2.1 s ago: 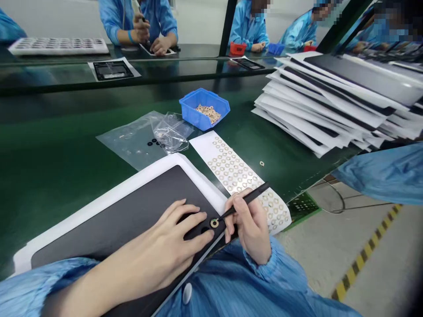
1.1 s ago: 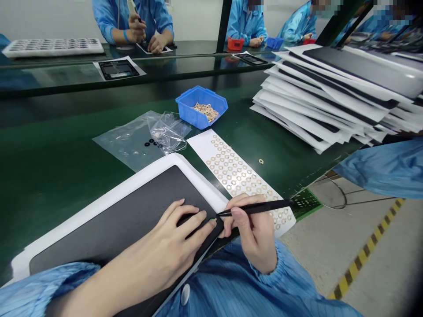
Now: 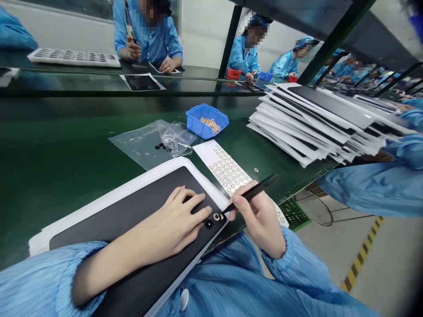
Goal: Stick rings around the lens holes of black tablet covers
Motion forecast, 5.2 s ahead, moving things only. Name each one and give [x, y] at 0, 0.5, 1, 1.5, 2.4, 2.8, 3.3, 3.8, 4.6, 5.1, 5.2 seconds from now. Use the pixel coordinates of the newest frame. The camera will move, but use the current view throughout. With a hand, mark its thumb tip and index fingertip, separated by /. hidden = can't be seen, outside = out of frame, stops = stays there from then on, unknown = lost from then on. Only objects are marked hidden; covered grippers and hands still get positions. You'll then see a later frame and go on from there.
black tweezers: [251, 193] [244, 197] [243, 195] [243, 100] [211, 100] [200, 101] [166, 136] [171, 131] [166, 137] [164, 139] [165, 135]
clear plastic bag of black rings: [145, 145] [145, 145] [145, 145] [145, 145] [145, 145] [145, 145] [147, 145] [148, 139] [151, 138] stops
tan adhesive ring: [217, 217] [216, 217] [216, 216] [218, 132] hidden hidden hidden hidden hidden hidden hidden
left hand: [200, 222]/[210, 215] [201, 220]/[209, 214] [200, 221]/[209, 213] [200, 222]/[207, 216] [201, 223]/[205, 217] [186, 197]/[189, 196] [136, 155]/[132, 160] [141, 139]/[145, 144] [152, 134]/[155, 136] stops
right hand: [235, 195]/[234, 202] [229, 197]/[230, 202] [227, 194]/[230, 202] [221, 105]/[229, 111] [203, 104]/[205, 101] [193, 110]/[196, 111] [160, 141]/[161, 137] [162, 138]/[163, 135] [155, 140]/[156, 140] stops

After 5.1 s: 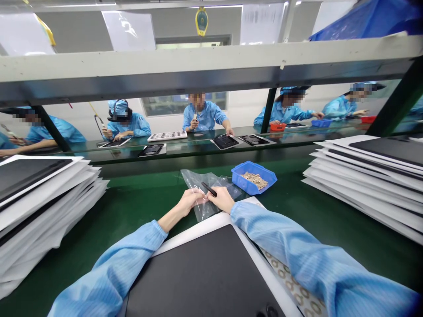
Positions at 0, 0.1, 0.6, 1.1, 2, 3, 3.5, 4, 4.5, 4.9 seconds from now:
black tweezers: [211, 191] [213, 188] [224, 185] [283, 282] [278, 294] [274, 260] [262, 219] [319, 250] [279, 195] [275, 199]
black tablet cover with white liner: [198, 286] [198, 286] [198, 286] [198, 286] [198, 286] [196, 306] [143, 215] [128, 216] [115, 217] [115, 217]
small black lens ring: hidden hidden [215, 195] [268, 313] [268, 316] [273, 315] [177, 180] [164, 184] [150, 189] [150, 189]
left hand: [205, 187]/[206, 188] [205, 188]/[206, 189] [195, 203]/[188, 212] outside [246, 308]/[250, 315] [217, 230]/[212, 224] [141, 179]/[137, 192] unknown
right hand: [204, 193]/[205, 190] [205, 192]/[206, 189] [219, 197]/[222, 202] [276, 308]/[278, 316] [279, 307]/outside [262, 269]/[274, 284] [247, 227]/[249, 237] [298, 228]/[304, 265] [267, 192]/[273, 198] [265, 196]/[271, 200]

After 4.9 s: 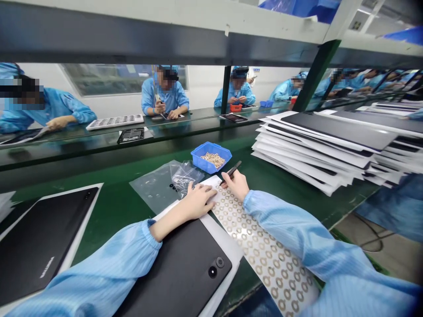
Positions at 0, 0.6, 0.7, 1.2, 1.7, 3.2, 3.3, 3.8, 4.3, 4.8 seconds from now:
black tweezers: [230, 173] [233, 219] [235, 226] [237, 225] [238, 226] [246, 179] [237, 146] [200, 144] [181, 178] [175, 181]
tan adhesive ring: [219, 187] [222, 251] [220, 263] [221, 260] [221, 259] [226, 208] [217, 168] hidden hidden hidden
left hand: [215, 202]/[218, 194] [213, 197]/[216, 188] [211, 204]/[216, 198] [205, 284]/[224, 273] [204, 284]/[224, 274] [210, 281]/[219, 263] [210, 282]/[219, 265] [170, 210]/[171, 210] [159, 191]/[159, 200] [161, 187]/[165, 188]
right hand: [222, 173]/[227, 176] [222, 212]/[228, 216] [224, 225]/[228, 233] [226, 227]/[231, 235] [225, 228]/[231, 235] [230, 181]/[234, 186] [222, 151]/[226, 154] [198, 152]/[199, 155] [175, 185]/[180, 186] [167, 187]/[172, 189]

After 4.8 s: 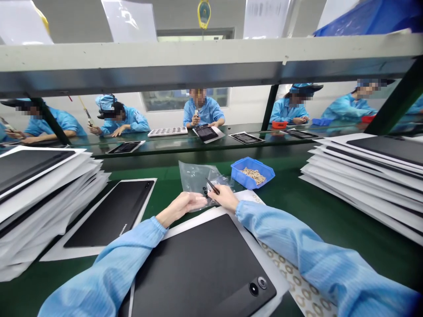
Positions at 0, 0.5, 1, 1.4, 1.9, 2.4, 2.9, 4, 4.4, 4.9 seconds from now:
black tweezers: [214, 188] [210, 193] [209, 194] [209, 193] [231, 195] [271, 259] [271, 260] [292, 268] [293, 270] [293, 266]
clear plastic bag of black rings: [200, 183] [197, 183] [198, 182] [197, 183] [198, 189] [194, 192] stops
small black lens ring: hidden hidden hidden hidden [226, 212] [263, 286] [263, 287] [262, 282] stops
left hand: [203, 190]/[205, 192] [201, 188]/[204, 190] [203, 190]/[206, 192] [204, 191]/[206, 192] [196, 200]/[190, 202] [243, 263]/[242, 267] [241, 261]/[241, 266] [240, 285]/[263, 292] stops
right hand: [206, 193]/[210, 195] [208, 195]/[208, 197] [206, 197]/[209, 202] [204, 196]/[208, 198] [228, 209]/[232, 213] [269, 282]/[268, 286] [269, 283]/[271, 288] [268, 265]/[274, 272] [268, 266]/[274, 275] [267, 269]/[275, 274]

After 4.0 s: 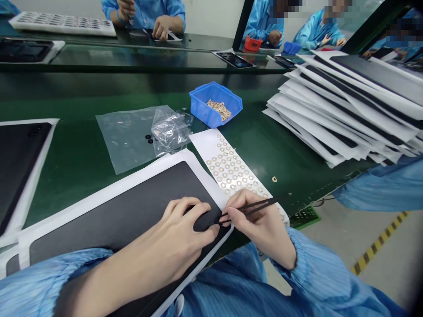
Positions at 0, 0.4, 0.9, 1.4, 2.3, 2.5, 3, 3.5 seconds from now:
black tweezers: [250, 209] [251, 209] [252, 206] [252, 204] [243, 192] [243, 195] [254, 176] [137, 127]
left hand: [196, 235]/[218, 231] [198, 235]/[217, 232] [198, 235]/[218, 233] [199, 235]/[219, 232] [202, 234]/[208, 234] [203, 233]/[206, 234] [203, 233]/[205, 237] [206, 237]/[203, 235]
right hand: [227, 211]/[232, 216] [226, 210]/[231, 217] [225, 213]/[232, 217] [223, 210]/[230, 217] [220, 213]/[224, 210] [222, 215]/[225, 212] [224, 195]/[231, 196] [129, 144]/[132, 144]

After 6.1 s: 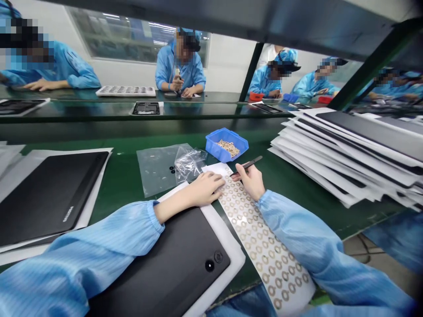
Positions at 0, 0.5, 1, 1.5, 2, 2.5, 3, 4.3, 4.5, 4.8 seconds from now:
black tweezers: [247, 166] [239, 201] [234, 221] [236, 222] [250, 231] [250, 232] [235, 131] [182, 161] [179, 167] [172, 177]
tan adhesive ring: [229, 178] [225, 230] [219, 256] [219, 255] [220, 255] [222, 262] [232, 149] hidden hidden hidden
left hand: [221, 192]/[224, 186] [221, 189]/[222, 185] [203, 283]/[218, 274] [204, 280]/[219, 267] [208, 275]/[222, 259] [207, 266]/[215, 260] [207, 270]/[217, 264] [166, 163]/[170, 165] [166, 163]/[169, 164] unknown
right hand: [234, 164]/[238, 169] [227, 198]/[232, 207] [223, 223]/[226, 233] [222, 227]/[227, 234] [233, 241]/[232, 239] [237, 239]/[238, 242] [230, 132]/[232, 134] [174, 167]/[182, 170] [173, 172]/[176, 173] [175, 178]/[169, 179]

